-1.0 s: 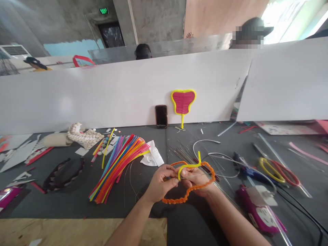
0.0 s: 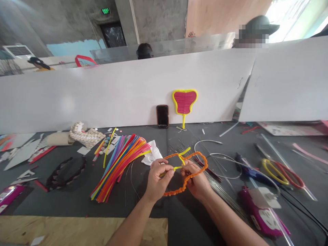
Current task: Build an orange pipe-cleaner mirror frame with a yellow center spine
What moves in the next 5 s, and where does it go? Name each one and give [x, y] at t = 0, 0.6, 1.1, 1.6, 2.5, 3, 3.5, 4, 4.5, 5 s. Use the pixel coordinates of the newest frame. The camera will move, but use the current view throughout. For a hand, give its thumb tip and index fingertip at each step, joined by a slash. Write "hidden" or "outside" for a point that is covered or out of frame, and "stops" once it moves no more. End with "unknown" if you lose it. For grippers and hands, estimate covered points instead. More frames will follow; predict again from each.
orange pipe-cleaner frame: [182, 173] [185, 174] [181, 170] [183, 173] [173, 166] [164, 160] [171, 166] [169, 165] [168, 164] [166, 163]
yellow pipe cleaner: [179, 165] [182, 162] [178, 165] [186, 165] [183, 165] [175, 157] [174, 165] [171, 169] [169, 173] [171, 173]
left hand: [172, 170]/[175, 174] [171, 171]/[174, 175] [170, 168]/[173, 171] [173, 170]/[174, 173] [169, 165]/[171, 165] [161, 160]/[163, 161] [169, 166]/[172, 167] [166, 166]/[170, 166] [163, 165]/[168, 163] [161, 162]/[165, 163]
right hand: [183, 169]/[185, 169] [183, 163]/[184, 159] [182, 161]/[179, 167] [181, 166]/[180, 163] [180, 165]/[179, 164] [185, 160]/[185, 156] [176, 173]/[173, 162] [172, 180]/[168, 172] [180, 192]/[167, 178] [198, 179]/[192, 186]

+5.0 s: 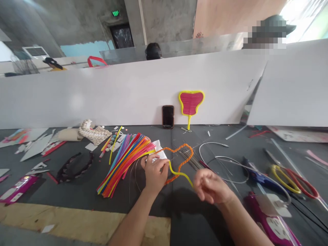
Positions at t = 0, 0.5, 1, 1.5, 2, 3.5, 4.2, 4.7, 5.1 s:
orange pipe-cleaner frame: [170, 163] [186, 180] [173, 165] [174, 167] [176, 168] [182, 173] [190, 180] [176, 164] [184, 173]
yellow pipe cleaner: [175, 173] [182, 185] [178, 172] [175, 171] [177, 172] [181, 160] [188, 165] [174, 155] [182, 163]
left hand: [166, 162]/[170, 162] [179, 178]/[181, 180] [169, 164]/[172, 164] [172, 166]/[175, 167] [173, 167]/[177, 169] [177, 171]/[178, 174] [181, 174]/[185, 179] [170, 165]/[172, 167] [177, 170]/[178, 172]
right hand: [204, 180]/[196, 187] [184, 172]/[181, 174] [193, 165]/[189, 159] [182, 176]/[176, 177] [182, 176]/[176, 176] [187, 164]/[186, 167] [184, 171]/[186, 173] [191, 158]/[188, 165] [182, 170]/[178, 164]

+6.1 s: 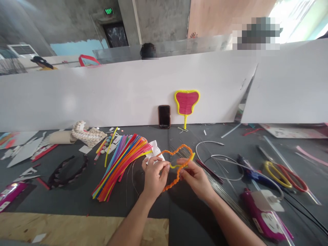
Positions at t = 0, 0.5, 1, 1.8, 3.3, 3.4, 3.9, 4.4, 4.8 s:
orange pipe-cleaner frame: [172, 165] [170, 164] [171, 165] [170, 168] [165, 147] [164, 148] [169, 149] [178, 154] [179, 156]
yellow pipe cleaner: [176, 166] [175, 162] [175, 169] [180, 164] [165, 148] [165, 149] [169, 151] [177, 154] [176, 156]
left hand: [167, 164]/[170, 165] [168, 165]/[170, 166] [167, 166]/[173, 166] [168, 170]/[177, 171] [170, 163]/[171, 163] [168, 161]/[168, 163] [170, 162]/[170, 164] [177, 167]/[175, 171] [177, 169]/[174, 171]
right hand: [180, 169]/[177, 165] [179, 174]/[173, 167] [177, 176]/[173, 175] [196, 158]/[193, 163] [175, 171]/[175, 172] [177, 168]/[177, 172] [177, 172]/[173, 171] [188, 165]/[180, 162] [183, 169]/[176, 163]

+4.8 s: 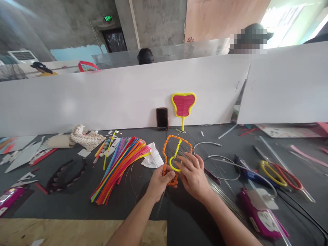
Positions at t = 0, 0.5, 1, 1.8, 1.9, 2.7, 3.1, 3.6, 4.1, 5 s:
orange pipe-cleaner frame: [177, 157] [170, 154] [180, 159] [173, 154] [177, 154] [186, 161] [184, 160] [186, 161] [188, 162] [171, 177]
yellow pipe cleaner: [174, 157] [167, 153] [174, 158] [171, 152] [174, 152] [185, 156] [183, 154] [185, 155] [186, 156] [168, 167]
left hand: [175, 170]/[172, 173] [166, 163]/[164, 169] [172, 170]/[171, 175] [171, 169]/[171, 172] [173, 170]/[172, 173] [178, 172]/[177, 177] [176, 171]/[176, 175] [178, 173]/[178, 177] [180, 177]/[179, 181] [171, 169]/[169, 173]
right hand: [181, 170]/[174, 164] [188, 161]/[185, 158] [189, 163]/[188, 167] [176, 166]/[176, 171] [177, 166]/[177, 167] [180, 169]/[181, 171] [183, 165]/[180, 165] [183, 165]/[182, 168] [184, 168]/[184, 171] [172, 180]/[175, 185]

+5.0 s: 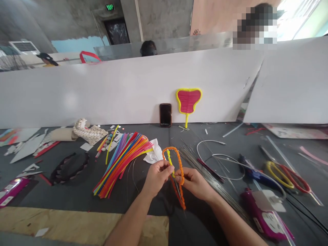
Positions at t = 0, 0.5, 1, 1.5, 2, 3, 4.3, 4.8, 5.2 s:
orange pipe-cleaner frame: [174, 174] [175, 176] [175, 173] [173, 169] [172, 171] [164, 156] [164, 144] [178, 167] [180, 175]
yellow pipe cleaner: [171, 164] [170, 166] [171, 164] [168, 162] [170, 173] [160, 159] [162, 147] [172, 170] [176, 181]
left hand: [175, 166]/[172, 170] [174, 165]/[171, 170] [175, 165]/[172, 170] [172, 162]/[169, 167] [170, 163]/[168, 168] [163, 157]/[161, 159] [167, 146]/[165, 146] [180, 164]/[174, 160] [183, 172]/[180, 168]
right hand: [175, 177]/[177, 183] [176, 172]/[176, 177] [174, 174]/[174, 176] [179, 169]/[172, 171] [181, 180]/[170, 177] [175, 177]/[171, 168] [185, 175]/[184, 184] [186, 167]/[181, 165] [176, 183]/[172, 184]

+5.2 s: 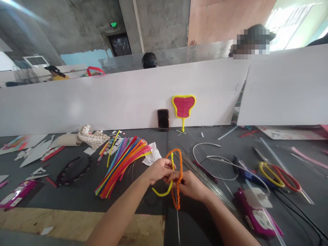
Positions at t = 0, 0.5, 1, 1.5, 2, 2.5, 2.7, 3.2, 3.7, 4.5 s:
orange pipe-cleaner frame: [175, 175] [173, 165] [167, 162] [169, 168] [162, 165] [164, 169] [165, 171] [163, 166] [166, 169] [158, 163]
yellow pipe cleaner: [171, 180] [170, 161] [168, 164] [168, 169] [162, 162] [165, 165] [166, 166] [167, 164] [166, 163] [161, 161]
left hand: [178, 172]/[175, 169] [173, 163]/[170, 160] [168, 160]/[164, 158] [169, 164]/[166, 161] [168, 165]/[164, 162] [170, 166]/[166, 164] [172, 168]/[167, 165] [171, 166]/[169, 170] [173, 169]/[172, 172] [166, 163]/[167, 166]
right hand: [171, 182]/[167, 184] [178, 166]/[179, 170] [193, 153]/[193, 152] [172, 169]/[171, 172] [171, 175]/[167, 174] [174, 167]/[177, 174] [172, 169]/[176, 173] [176, 167]/[179, 170] [173, 168]/[176, 164] [174, 172]/[170, 174]

